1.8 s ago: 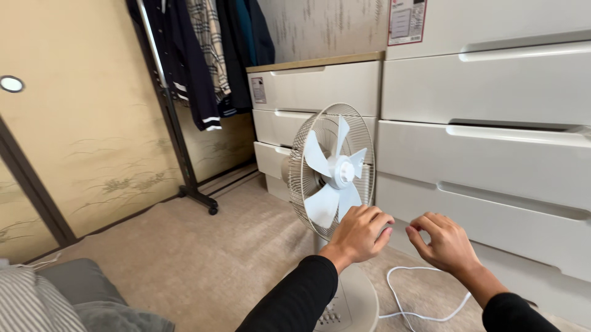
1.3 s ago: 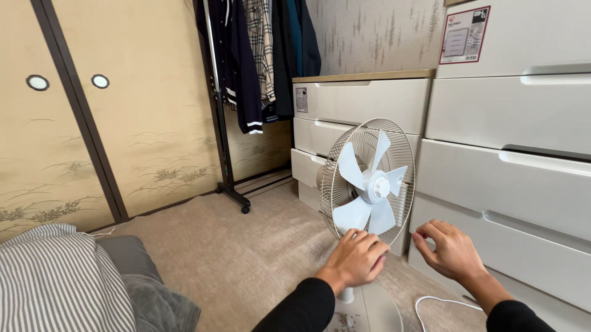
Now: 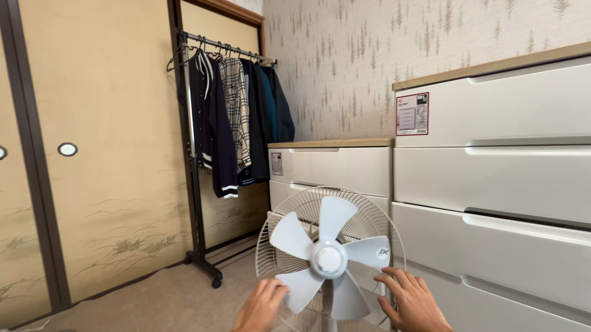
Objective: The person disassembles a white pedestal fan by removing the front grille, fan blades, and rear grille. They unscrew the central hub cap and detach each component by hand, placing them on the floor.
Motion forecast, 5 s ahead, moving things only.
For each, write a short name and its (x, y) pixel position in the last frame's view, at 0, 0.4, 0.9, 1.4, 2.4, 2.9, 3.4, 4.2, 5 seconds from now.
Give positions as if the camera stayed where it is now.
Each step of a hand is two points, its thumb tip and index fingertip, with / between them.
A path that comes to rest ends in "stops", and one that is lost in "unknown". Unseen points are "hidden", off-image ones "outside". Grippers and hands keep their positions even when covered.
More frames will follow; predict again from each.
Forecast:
white round hub cap: (328, 259) (328, 259) (312, 248) (320, 252) (316, 269) (325, 266) (313, 273) (307, 279) (315, 276)
white five-blade fan propeller: (328, 258) (328, 258) (317, 251) (324, 250) (322, 262) (326, 261) (316, 268) stops
left hand: (273, 304)/(286, 289) (298, 289)/(299, 279) (331, 286)/(321, 237) (331, 272)/(322, 233) (326, 271)/(322, 231) (326, 273)/(323, 234) (326, 274)/(324, 236) (326, 277)/(322, 239) (327, 278)/(323, 241)
right hand: (379, 301)/(375, 277) (368, 290)/(365, 268) (330, 272)/(328, 251) (328, 255)/(343, 242) (333, 270)/(331, 244) (340, 270)/(332, 245) (340, 271)/(333, 246) (334, 273)/(333, 248) (332, 272)/(341, 249)

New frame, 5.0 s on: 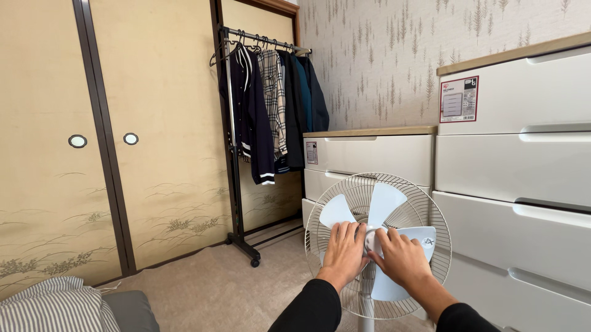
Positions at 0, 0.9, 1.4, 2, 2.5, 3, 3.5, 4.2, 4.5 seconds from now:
right hand: (372, 254)/(381, 233) (377, 257)/(366, 232) (377, 256)/(363, 226) (378, 257)/(372, 233) (377, 258)/(371, 240) (372, 258)/(370, 235) (379, 260)/(372, 233) (367, 254)/(377, 228) (383, 237)/(393, 234)

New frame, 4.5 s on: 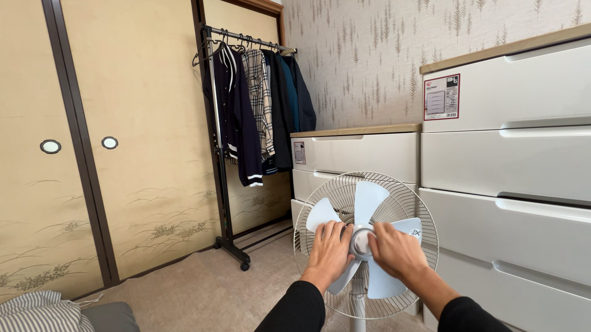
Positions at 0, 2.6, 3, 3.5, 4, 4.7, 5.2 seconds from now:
white round hub cap: (365, 243) hidden (387, 247) (389, 237) (443, 272) outside outside
white five-blade fan propeller: (361, 242) (363, 228) (363, 234) (358, 239) stops
left hand: (352, 258)/(349, 225) (364, 254)/(355, 222) (366, 246)/(362, 226) (377, 240)/(377, 232) (433, 267)/(431, 270) outside outside

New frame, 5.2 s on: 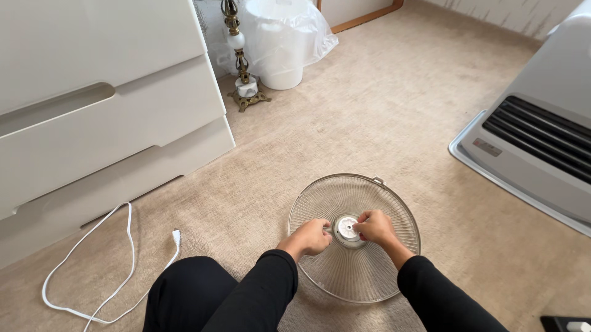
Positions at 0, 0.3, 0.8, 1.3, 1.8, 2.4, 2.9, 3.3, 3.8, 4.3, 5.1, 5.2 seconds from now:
white round hub cap: (348, 228) (351, 229) (364, 236) hidden hidden hidden hidden hidden hidden hidden hidden hidden
left hand: (330, 238)/(328, 223) (327, 234)/(325, 221) (328, 208)/(322, 212) (191, 236)/(184, 241) outside unknown
right hand: (356, 228)/(359, 227) (359, 230)/(361, 230) (331, 201)/(335, 206) (234, 224)/(244, 217) outside unknown

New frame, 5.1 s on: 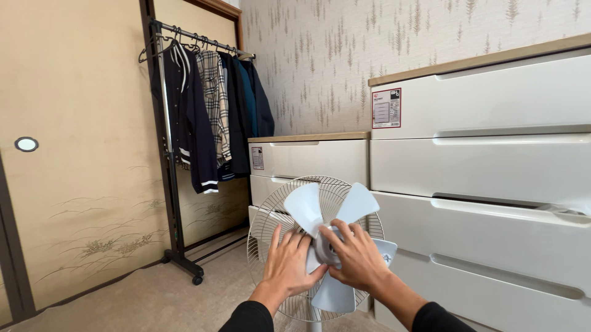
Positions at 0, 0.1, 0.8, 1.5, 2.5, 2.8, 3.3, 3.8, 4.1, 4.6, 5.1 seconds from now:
white five-blade fan propeller: (332, 246) (350, 244) (438, 256) (589, 297) outside outside outside outside outside outside hidden
left hand: (324, 269)/(308, 238) (334, 264)/(318, 223) (376, 249)/(397, 252) (546, 296)/(542, 300) outside outside outside outside outside outside (468, 313)/(459, 318)
right hand: (333, 269)/(323, 225) (346, 266)/(343, 219) (414, 264)/(444, 232) (551, 312)/outside outside outside outside outside outside outside outside

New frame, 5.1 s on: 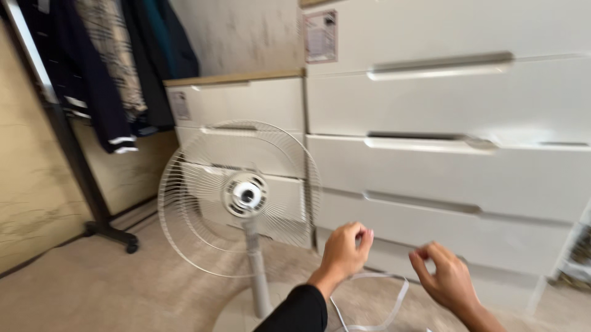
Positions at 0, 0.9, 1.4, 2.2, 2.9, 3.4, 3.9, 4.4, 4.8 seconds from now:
left hand: (372, 232)/(366, 238) (242, 230)/(241, 221) (238, 213)/(230, 198) (243, 213)/(230, 185) (236, 212)/(231, 186) (233, 213)/(233, 185) (231, 214)/(233, 185) (233, 207)/(235, 183) (235, 207)/(238, 184)
right hand: (414, 255)/(420, 257) (282, 225)/(282, 214) (247, 209)/(249, 198) (245, 209)/(240, 188) (253, 206)/(236, 198) (236, 208)/(251, 182) (236, 204)/(247, 184) (237, 202)/(248, 181) (240, 202)/(251, 181)

